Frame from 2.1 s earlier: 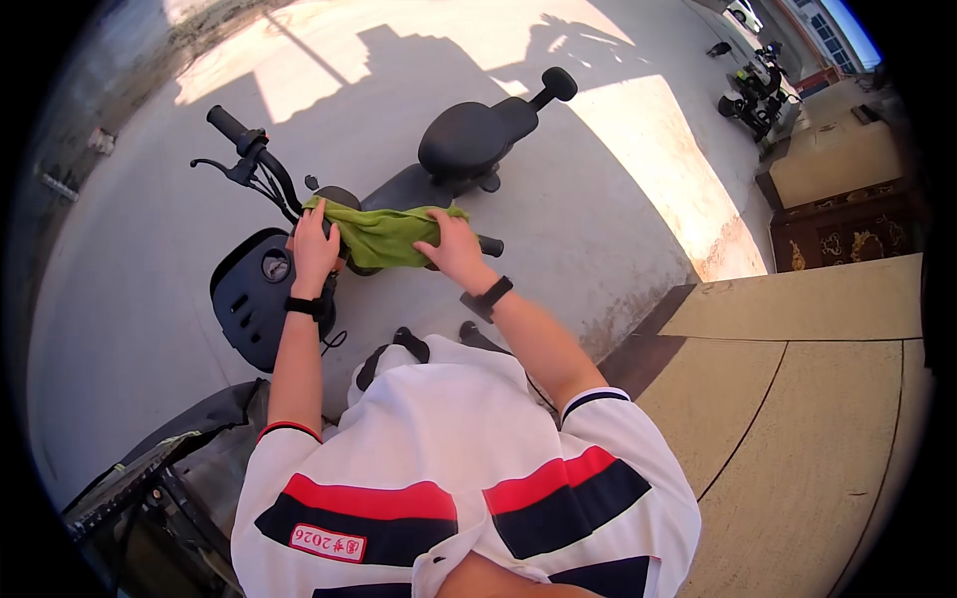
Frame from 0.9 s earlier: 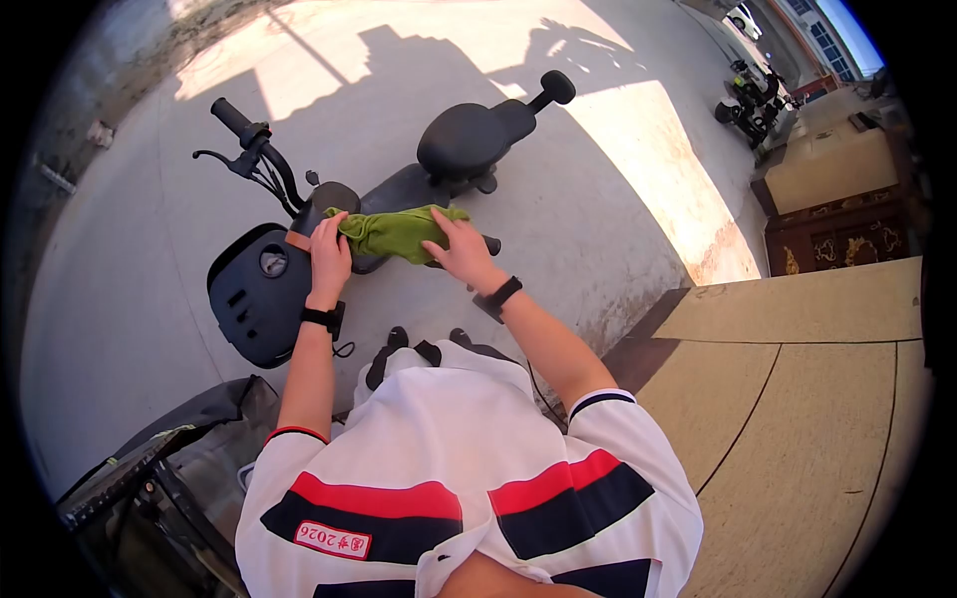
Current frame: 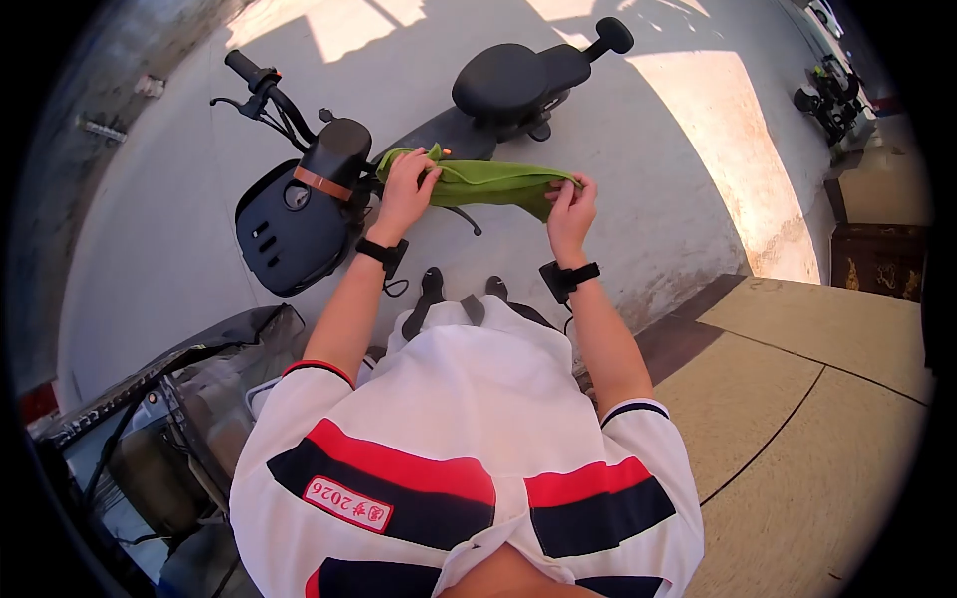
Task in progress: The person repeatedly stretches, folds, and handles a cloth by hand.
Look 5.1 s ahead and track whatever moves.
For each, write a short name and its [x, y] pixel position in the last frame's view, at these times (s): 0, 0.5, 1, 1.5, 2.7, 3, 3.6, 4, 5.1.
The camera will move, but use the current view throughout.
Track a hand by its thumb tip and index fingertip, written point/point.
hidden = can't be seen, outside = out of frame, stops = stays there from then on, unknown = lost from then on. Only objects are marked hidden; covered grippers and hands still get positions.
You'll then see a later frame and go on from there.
green cloth: [486, 182] [417, 209] [378, 187] [377, 166] [370, 170] [381, 167] [374, 167] [374, 171] [421, 175]
left hand: [437, 171]/[431, 168] [355, 221]/[351, 219] [300, 202]/[300, 199] [348, 162]/[313, 132] [352, 182]/[346, 142] [353, 180]/[353, 145] [356, 172]/[350, 137] [347, 172]/[332, 132] [364, 172]/[360, 154]
right hand: [566, 182]/[568, 176] [459, 188]/[459, 168] [416, 199]/[412, 160] [405, 189]/[411, 143] [409, 191]/[392, 156] [424, 182]/[410, 151] [414, 183]/[401, 163] [414, 182]/[407, 156] [475, 183]/[478, 177]

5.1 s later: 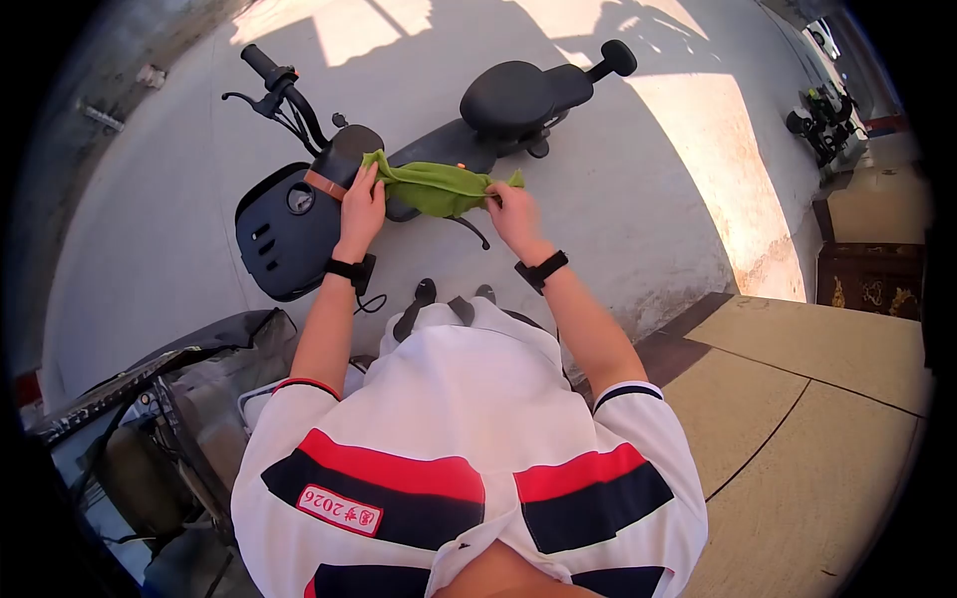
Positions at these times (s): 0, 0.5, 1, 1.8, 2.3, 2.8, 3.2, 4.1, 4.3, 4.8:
green cloth: [435, 188] [490, 203] [477, 216] [431, 203] [440, 208] [425, 207] [438, 219] [442, 221] [446, 222] [439, 213]
left hand: [379, 181]/[375, 162] [457, 196]/[463, 176] [425, 230]/[414, 225] [388, 187]/[384, 164] [419, 192]/[424, 166] [405, 219]/[416, 196] [415, 209]/[429, 198] [426, 198]/[423, 186] stops
right hand: [487, 199]/[491, 193] [551, 220]/[554, 212] [533, 190]/[537, 183] [450, 224]/[445, 211] [446, 242]/[438, 219] [443, 231]/[437, 215] [476, 239]/[476, 226] [470, 233]/[478, 223] [483, 242]/[490, 232] [458, 222]/[459, 210]

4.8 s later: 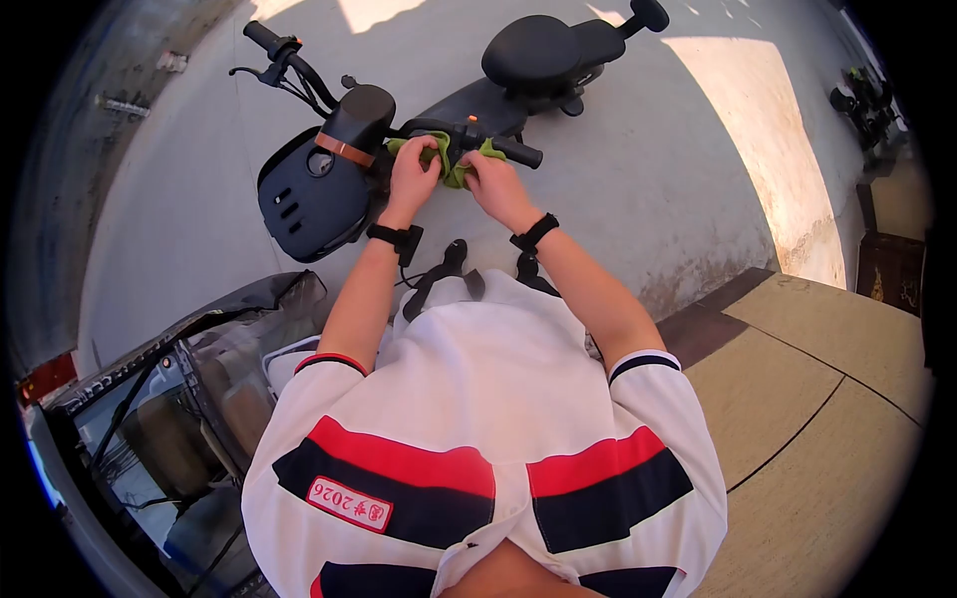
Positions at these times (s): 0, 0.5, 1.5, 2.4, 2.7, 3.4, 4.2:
green cloth: [450, 167] [461, 175] [446, 138] [470, 143] [503, 154] [464, 139] [439, 136]
left hand: [438, 158]/[434, 145] [429, 141]/[428, 132] [420, 136]/[416, 109] [445, 147]/[454, 118] [481, 142]/[490, 112] [418, 135]/[415, 125] [389, 129]/[393, 115]
right hand: [469, 176]/[470, 164] [495, 179]/[500, 171] [463, 153]/[467, 125] [498, 160]/[500, 128] [537, 174]/[540, 146] [514, 142]/[516, 120] [493, 147]/[494, 130]

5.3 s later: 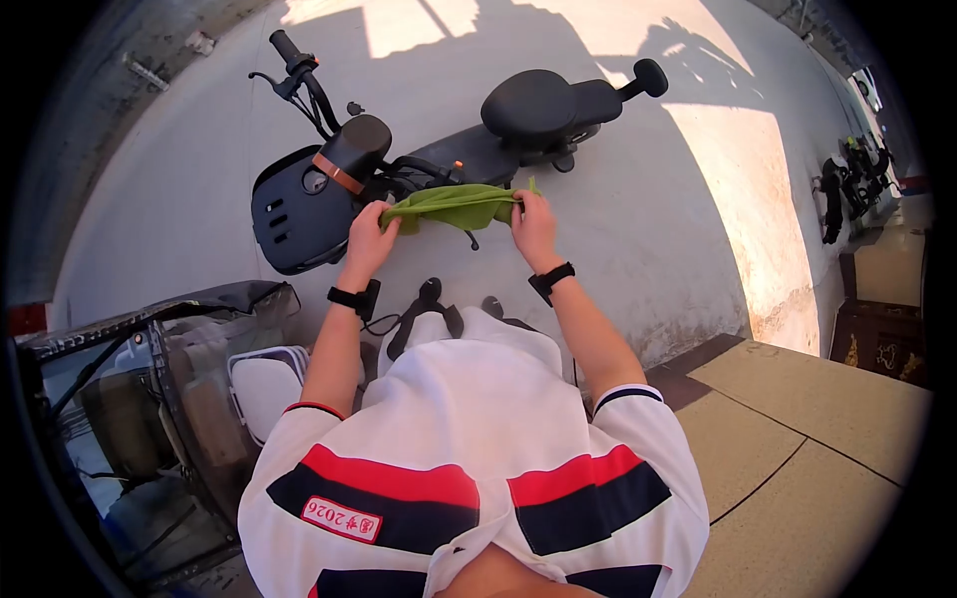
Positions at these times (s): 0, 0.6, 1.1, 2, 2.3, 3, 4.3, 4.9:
green cloth: [453, 206] [377, 273] [306, 309] [298, 214] [295, 196] [306, 150] [318, 137] [336, 144]
left hand: [396, 217]/[390, 212] [323, 309]/[316, 308] [275, 348]/[270, 347] [269, 257]/[265, 254] [254, 232]/[252, 230] [276, 142]/[263, 114] [311, 134]/[306, 95] [317, 160]/[319, 139]
right hand: [516, 205]/[517, 196] [431, 239]/[429, 230] [335, 257]/[331, 250] [319, 175]/[327, 144] [312, 167]/[320, 133] [328, 161]/[343, 129] unknown

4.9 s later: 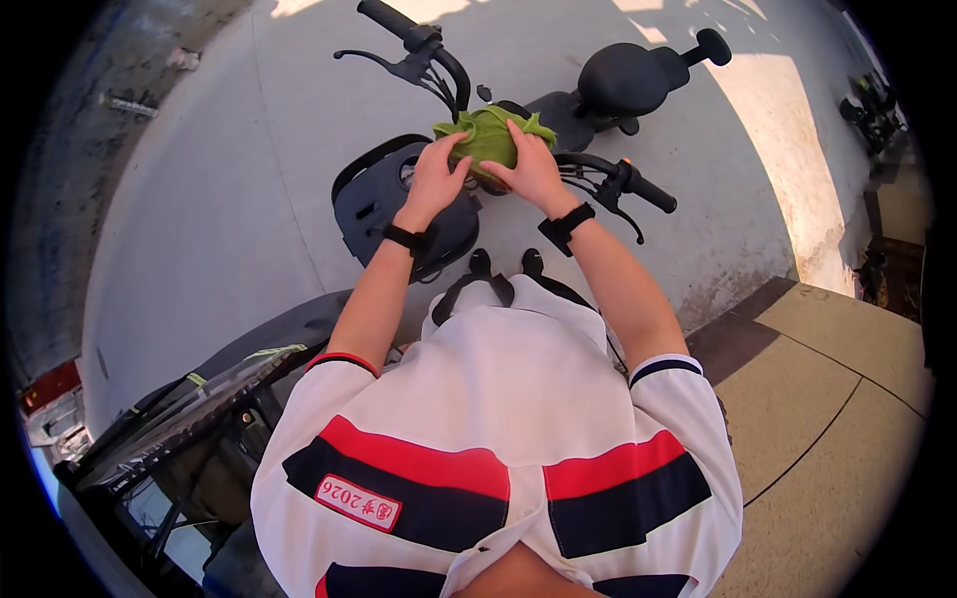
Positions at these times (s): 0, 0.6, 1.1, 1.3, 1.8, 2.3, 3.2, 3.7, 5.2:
green cloth: [487, 138] [510, 161] [549, 157] [547, 166] [493, 161] [476, 155] [488, 153] [499, 153] [524, 166]
left hand: [468, 158]/[464, 133] [456, 128]/[447, 114] [526, 158]/[534, 128] [522, 176]/[539, 150] [476, 179]/[464, 144] [470, 162]/[454, 144] [481, 170]/[472, 139] [495, 170]/[497, 142] [499, 168]/[458, 133]
right hand: [482, 168]/[510, 122] [568, 167]/[573, 158] [617, 170]/[624, 159] [596, 171]/[608, 149] [526, 156]/[529, 128] [488, 162]/[481, 131] [496, 186]/[514, 129] [507, 185]/[517, 137] [564, 168]/[569, 138]

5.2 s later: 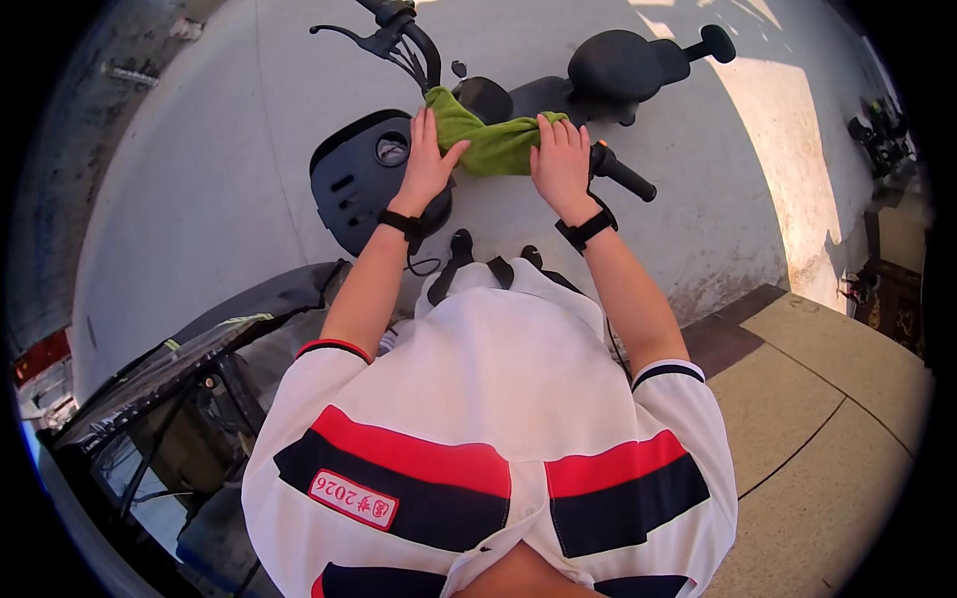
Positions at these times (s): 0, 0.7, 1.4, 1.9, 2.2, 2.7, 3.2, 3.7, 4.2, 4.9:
left hand: [467, 144]/[428, 109] [444, 157]/[424, 139] [451, 148]/[446, 144] [466, 167]/[469, 156] [457, 174]/[463, 165] [449, 163]/[442, 149] [463, 167]/[452, 151] [470, 183]/[470, 170] [454, 172]/[449, 156] [463, 168]/[453, 149]

